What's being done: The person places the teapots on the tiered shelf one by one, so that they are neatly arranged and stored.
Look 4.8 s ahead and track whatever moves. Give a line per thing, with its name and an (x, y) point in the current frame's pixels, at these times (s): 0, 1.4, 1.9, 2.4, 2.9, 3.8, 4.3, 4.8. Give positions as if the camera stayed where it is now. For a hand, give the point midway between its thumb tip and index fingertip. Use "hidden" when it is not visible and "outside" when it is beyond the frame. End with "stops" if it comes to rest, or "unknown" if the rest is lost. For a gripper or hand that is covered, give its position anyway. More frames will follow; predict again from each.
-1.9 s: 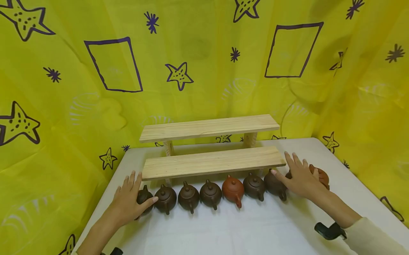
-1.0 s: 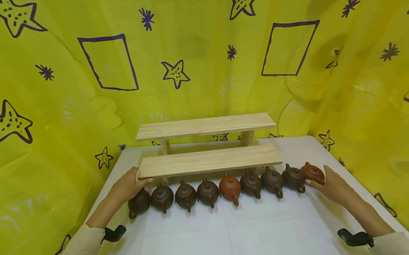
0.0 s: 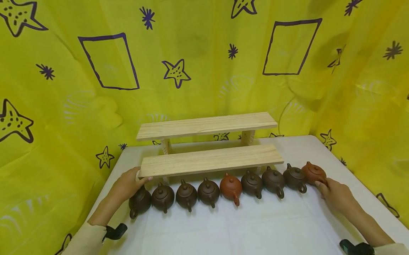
reddish-brown clay teapot: (314, 174) (277, 113) (264, 114) stops
dark brown clay teapot: (295, 178) (295, 178) (295, 178) (295, 178) (295, 178) (294, 176) (294, 177) (299, 165)
right hand: (325, 186) (286, 125) (271, 123) (268, 125) (282, 142) (302, 189) (303, 191) (307, 179)

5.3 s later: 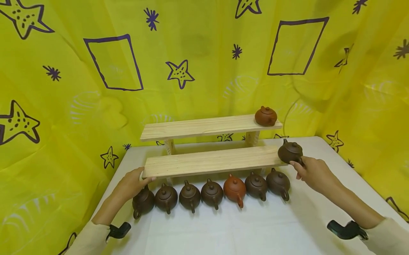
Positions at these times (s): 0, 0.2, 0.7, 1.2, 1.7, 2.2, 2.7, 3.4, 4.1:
dark brown clay teapot: (290, 152) (278, 149) (253, 125) (243, 118) stops
right hand: (298, 169) (286, 166) (262, 140) (251, 128) (250, 125) (251, 130) (275, 171) (286, 198) (288, 200)

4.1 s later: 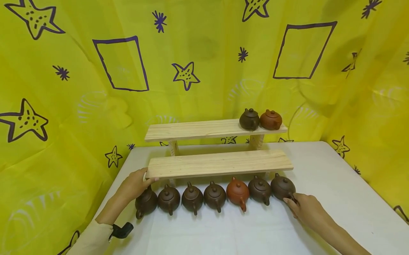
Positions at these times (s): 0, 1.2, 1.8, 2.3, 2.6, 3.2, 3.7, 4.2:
dark brown clay teapot: (282, 188) (264, 159) (238, 125) (232, 120) stops
right hand: (293, 205) (275, 178) (248, 140) (238, 133) (237, 132) (234, 133) (253, 159) (272, 206)

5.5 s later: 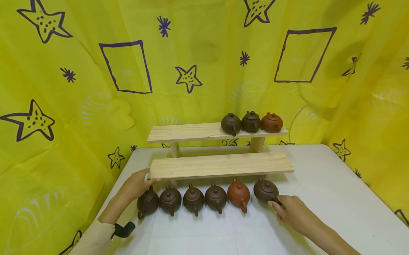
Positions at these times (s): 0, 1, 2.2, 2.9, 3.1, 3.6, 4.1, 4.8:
dark brown clay teapot: (266, 191) (228, 150) (211, 123) stops
right hand: (276, 209) (238, 164) (213, 134) (212, 136) (213, 138) (231, 157) (248, 200) (249, 212)

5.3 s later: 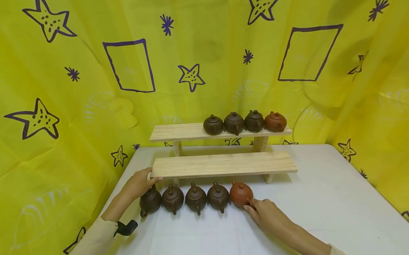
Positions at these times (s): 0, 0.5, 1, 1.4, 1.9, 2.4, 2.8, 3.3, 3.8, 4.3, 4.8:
orange-red clay teapot: (242, 194) (240, 178) (219, 161) (199, 139) (192, 125) stops
right hand: (252, 212) (252, 196) (230, 177) (208, 155) (197, 138) (195, 136) (194, 135) (197, 144) (222, 207) (232, 216) (231, 215)

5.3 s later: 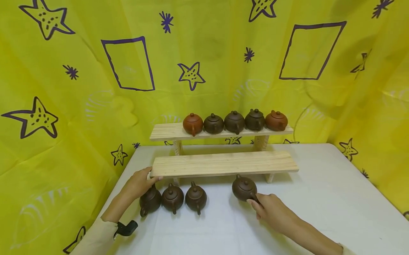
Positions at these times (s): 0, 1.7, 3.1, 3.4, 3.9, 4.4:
dark brown clay teapot: (244, 188) (284, 158) stops
dark brown clay teapot: (196, 198) (196, 198) (198, 198) (197, 197) (206, 196) (235, 171)
right hand: (255, 208) (289, 181) (213, 211) (209, 212) (219, 210) (247, 188)

